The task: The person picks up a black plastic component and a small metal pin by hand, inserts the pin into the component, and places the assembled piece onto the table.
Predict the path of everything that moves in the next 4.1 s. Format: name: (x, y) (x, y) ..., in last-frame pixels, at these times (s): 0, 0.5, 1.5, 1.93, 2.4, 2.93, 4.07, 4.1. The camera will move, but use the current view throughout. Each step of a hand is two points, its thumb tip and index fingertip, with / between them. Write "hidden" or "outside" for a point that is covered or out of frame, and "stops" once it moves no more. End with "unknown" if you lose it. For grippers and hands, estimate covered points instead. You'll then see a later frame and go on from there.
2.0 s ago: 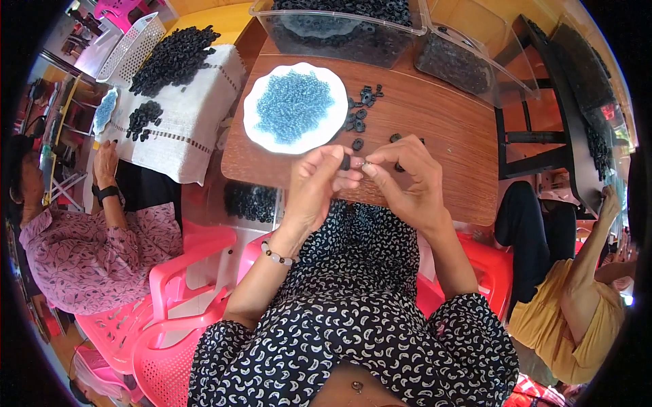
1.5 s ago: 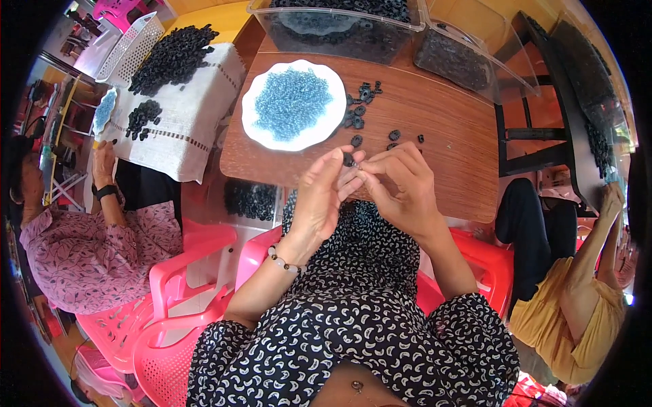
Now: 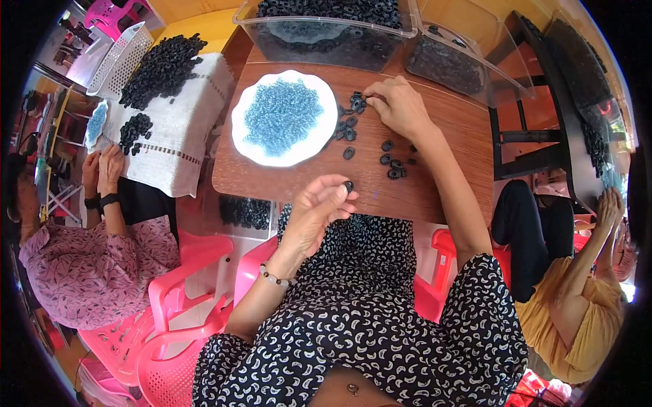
black oval plastic housing: (348, 186) (346, 182) (356, 197) (357, 198) (358, 206) (357, 211) stops
small black plastic plunger: (364, 99) (364, 123) (363, 196) (363, 198) hidden hidden hidden hidden
left hand: (341, 189)/(345, 180) (342, 185)/(348, 172) (354, 200)/(361, 187) (359, 202)/(366, 190) (358, 210)/(361, 196) (355, 213)/(358, 201) stops
right hand: (371, 99)/(370, 93) (377, 135)/(374, 128) (368, 197)/(369, 199) (369, 198)/(373, 201) (370, 207)/(370, 202) (367, 213)/(370, 215) stops

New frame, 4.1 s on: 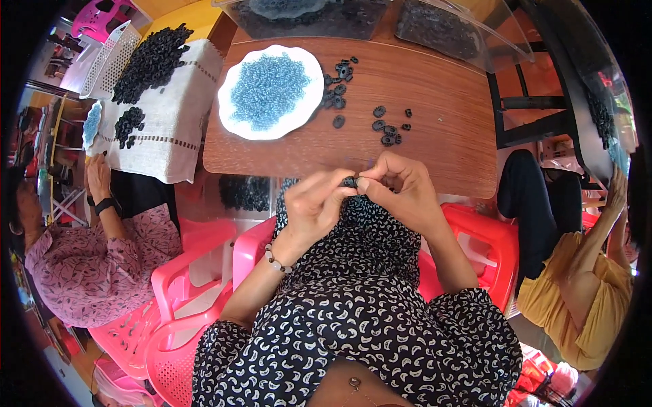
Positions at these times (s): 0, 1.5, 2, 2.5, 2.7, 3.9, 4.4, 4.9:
black oval plastic housing: (349, 182) (371, 195) (361, 164) (385, 98) outside hidden hidden hidden
black oval plastic housing: hidden hidden hidden hidden hidden (348, 82) (336, 143) (308, 140)
left hand: (351, 185)/(351, 173) (376, 201)/(380, 183) (369, 183)/(360, 154) (334, 146)/(335, 143) (334, 142)/(337, 148) (339, 147)/(338, 147) (340, 155)/(337, 129) (314, 147)/(306, 130)
right hand: (362, 184)/(365, 183) (381, 196)/(351, 192) (394, 142)/(371, 157) (389, 93)/(395, 91) outside (354, 83)/(357, 78) (342, 147)/(345, 140) (313, 99)/(316, 94)

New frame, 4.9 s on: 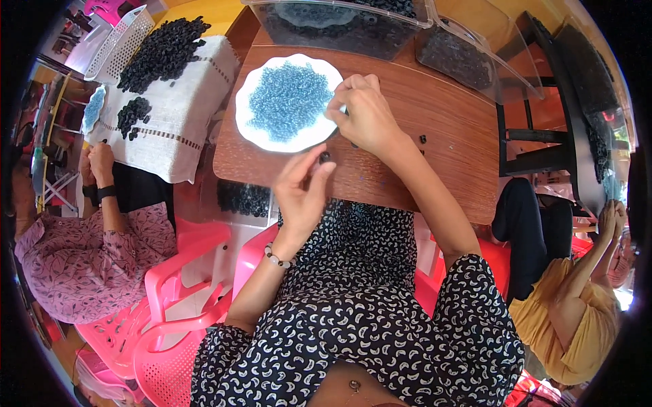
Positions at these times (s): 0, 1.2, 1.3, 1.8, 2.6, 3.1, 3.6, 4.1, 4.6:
black oval plastic housing: (325, 157) (342, 166) (342, 166) (353, 175) (348, 170) (353, 174) (364, 184) (367, 193) (374, 195)
small black plastic plunger: hidden (377, 103) (377, 103) (377, 103) (373, 101) (374, 169) (375, 184) (381, 190) (387, 197)
left hand: (330, 165)/(323, 147) (340, 171)/(341, 152) (340, 171)/(343, 152) (351, 179)/(353, 163) (352, 179)/(349, 162) (356, 181)/(355, 163) (360, 188)/(364, 173) (366, 196)/(368, 182) (372, 200)/(374, 186)
right hand: (333, 115)/(336, 110) (358, 163)/(362, 159) (358, 165)/(362, 160) (360, 170)/(368, 165) (380, 103)/(381, 95) (377, 173)/(370, 162) (378, 186)/(376, 177) (379, 192)/(381, 194) (386, 202)/(381, 185)

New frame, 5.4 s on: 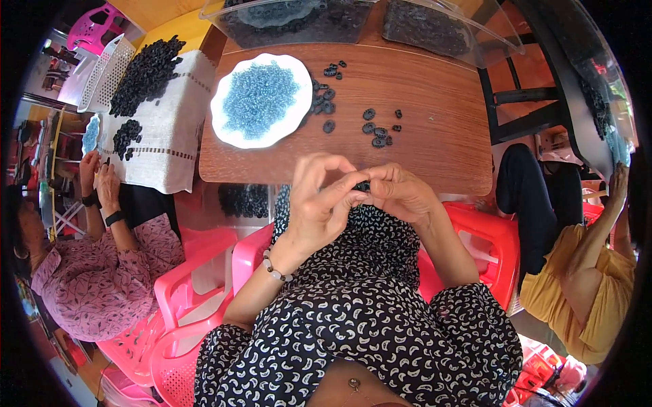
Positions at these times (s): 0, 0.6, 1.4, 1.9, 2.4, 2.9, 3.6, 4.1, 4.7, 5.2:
black oval plastic housing: (363, 186) (350, 165) outside hidden hidden hidden hidden hidden hidden hidden
black oval plastic housing: hidden hidden hidden hidden hidden hidden (320, 155) (311, 152) (299, 147) (289, 142)
left hand: (358, 193)/(364, 175) (351, 180)/(343, 155) (334, 155)/(331, 153) (335, 157)/(333, 155) (335, 157)/(333, 155) (319, 147)/(324, 140) (313, 150)/(320, 142) (305, 151)/(310, 140) (305, 151)/(306, 138) (279, 140)/(295, 134)
right hand: (377, 182)/(345, 183) (358, 167)/(356, 162) outside (335, 67)/(330, 52) (336, 92)/(334, 85) (332, 134)/(327, 113) (348, 110)/(347, 101) (306, 85)/(306, 80) (311, 79)/(311, 78) (312, 77)/(314, 76)

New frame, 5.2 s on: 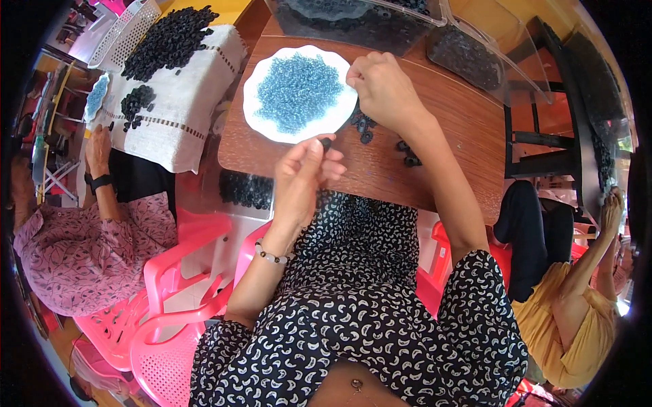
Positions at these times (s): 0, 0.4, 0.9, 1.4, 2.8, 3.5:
black oval plastic housing: (325, 144) (334, 150) (358, 170) hidden (365, 168) hidden
small metal spring: hidden (351, 137) (367, 164) (371, 173) (380, 172) hidden
left hand: (318, 141)/(331, 136) (319, 144)/(342, 143) (362, 176)/(355, 157) (352, 161)/(358, 156) (366, 178)/(367, 152) (368, 188)/(372, 167)
right hand: (357, 82)/(358, 81) (364, 133)/(366, 129) (380, 162)/(383, 155) (380, 171)/(381, 171) (393, 175)/(396, 170) (378, 181)/(388, 174)

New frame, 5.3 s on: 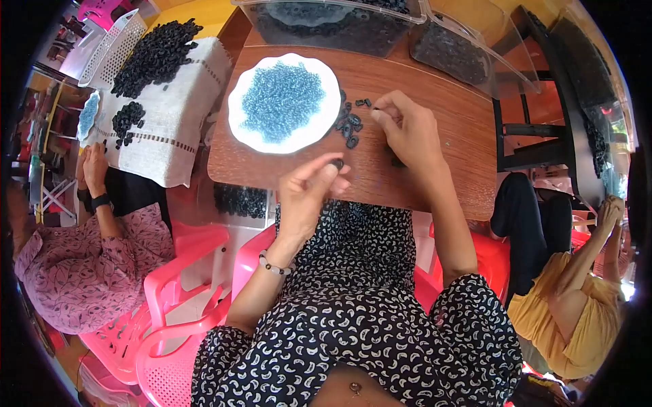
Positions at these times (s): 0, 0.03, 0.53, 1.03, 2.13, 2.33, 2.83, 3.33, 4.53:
black oval plastic housing: (336, 164) (338, 164) (354, 172) (364, 182) (361, 189) (368, 189) (388, 214) (385, 206) (382, 187)
small black plastic plunger: (375, 109) (374, 112) (376, 176) (383, 188) (384, 193) (384, 194) hidden hidden hidden
left hand: (334, 166)/(339, 152) (334, 165)/(339, 152) (350, 176)/(357, 161) (359, 186)/(365, 171) (358, 192)/(366, 182) (365, 193)/(372, 185) (384, 216)/(392, 206) (387, 208)/(392, 199) (375, 197)/(376, 181)
right hand: (379, 118)/(383, 111) (378, 121)/(382, 114) (378, 175)/(374, 163) (385, 186)/(378, 177) (377, 194)/(386, 196) (381, 198)/(380, 188) (409, 225)/(365, 183) (396, 210)/(363, 187) (386, 200)/(378, 178)

